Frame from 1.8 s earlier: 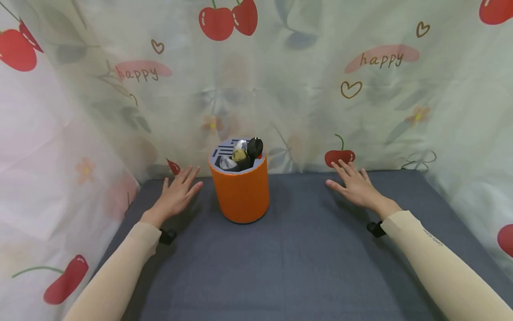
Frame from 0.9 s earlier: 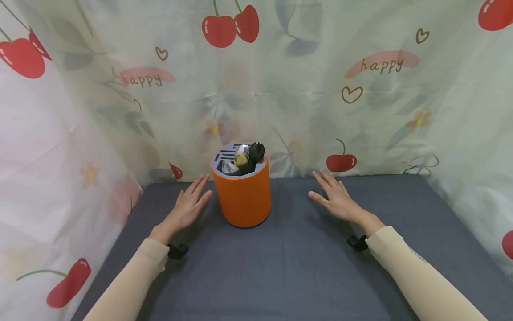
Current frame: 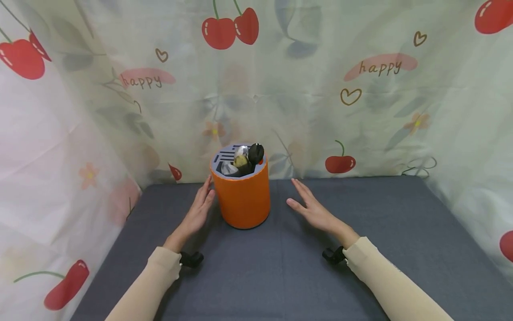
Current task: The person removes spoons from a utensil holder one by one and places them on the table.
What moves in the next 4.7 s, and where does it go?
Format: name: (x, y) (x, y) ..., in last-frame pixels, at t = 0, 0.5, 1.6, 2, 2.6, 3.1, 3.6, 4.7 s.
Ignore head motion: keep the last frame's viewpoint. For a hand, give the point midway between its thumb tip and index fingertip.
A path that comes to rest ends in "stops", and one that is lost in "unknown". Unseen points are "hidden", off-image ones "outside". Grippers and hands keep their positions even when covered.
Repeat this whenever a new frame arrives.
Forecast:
orange utensil holder: (242, 190) (242, 190) (242, 190) (242, 190) (242, 189) (242, 190) (247, 186) (296, 180)
left hand: (214, 182) (217, 184) (217, 186) (219, 188) (221, 190) (221, 189) (226, 186) (272, 180)
right hand: (289, 188) (282, 189) (270, 192) (265, 192) (264, 192) (264, 192) (269, 188) (317, 183)

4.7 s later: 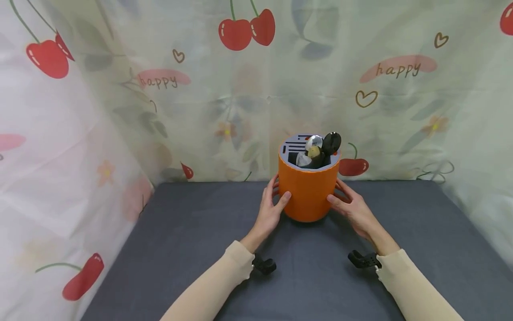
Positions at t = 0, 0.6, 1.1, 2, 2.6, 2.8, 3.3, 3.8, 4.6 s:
orange utensil holder: (308, 182) (331, 185) (334, 188) stops
left hand: (284, 181) (305, 183) (309, 185) (312, 187) (309, 186) (306, 183) (304, 173) (300, 165) (302, 165)
right hand: (329, 185) (351, 188) (354, 190) (355, 192) (358, 190) (362, 186) (370, 176) (367, 174) (358, 174)

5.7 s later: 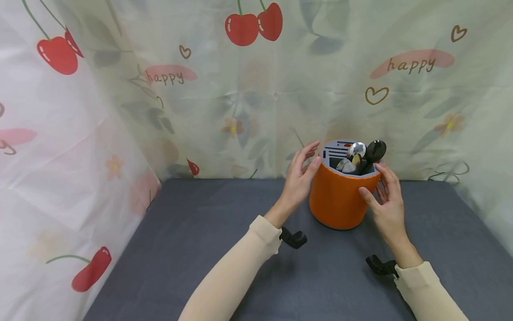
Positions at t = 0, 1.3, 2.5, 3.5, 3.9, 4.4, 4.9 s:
white-handled metal spoon: hidden (345, 165) (342, 157) (326, 138) (307, 137) (288, 169) (284, 190)
left hand: (318, 150) (346, 156) (340, 145) (312, 117) (293, 111) (285, 138) (285, 158)

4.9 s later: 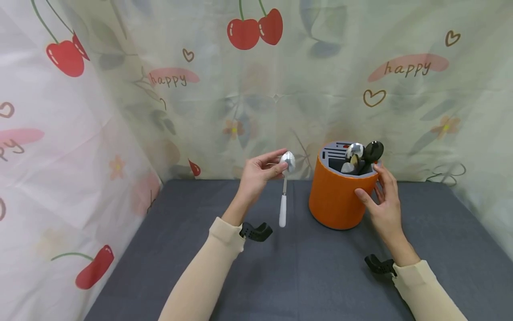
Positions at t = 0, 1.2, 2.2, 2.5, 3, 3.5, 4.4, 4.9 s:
white-handled metal spoon: (285, 190) (283, 234) (282, 240) stops
left hand: (285, 158) (280, 199) (281, 209) (281, 210) (279, 209) (279, 210) (276, 189) (285, 186)

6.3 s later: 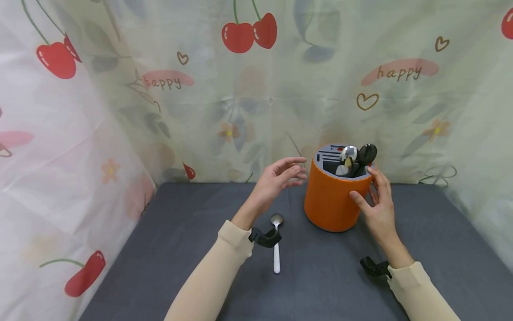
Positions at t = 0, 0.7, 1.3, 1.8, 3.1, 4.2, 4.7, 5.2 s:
white-handled metal spoon: (341, 170) (341, 170) (341, 170) (341, 170) (345, 169) (344, 160) (338, 154) (313, 147)
left hand: (301, 164) (314, 153) (331, 153) (337, 158) (345, 162) (341, 141) (330, 131) (308, 122)

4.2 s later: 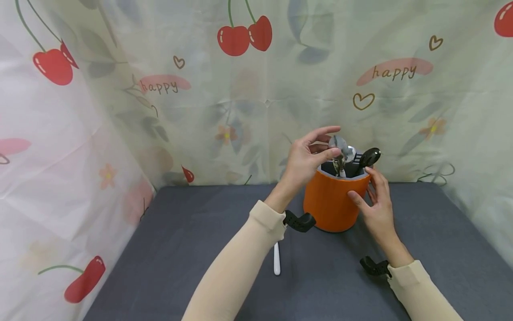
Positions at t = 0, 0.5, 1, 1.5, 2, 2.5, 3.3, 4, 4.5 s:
white-handled metal spoon: (341, 160) (334, 154) (310, 148) (287, 157) (275, 168) (264, 180) (252, 204) (252, 227) (254, 239)
left hand: (337, 141) (326, 131) (304, 123) (284, 129) (274, 142) (266, 153) (255, 171) (253, 191) (254, 203)

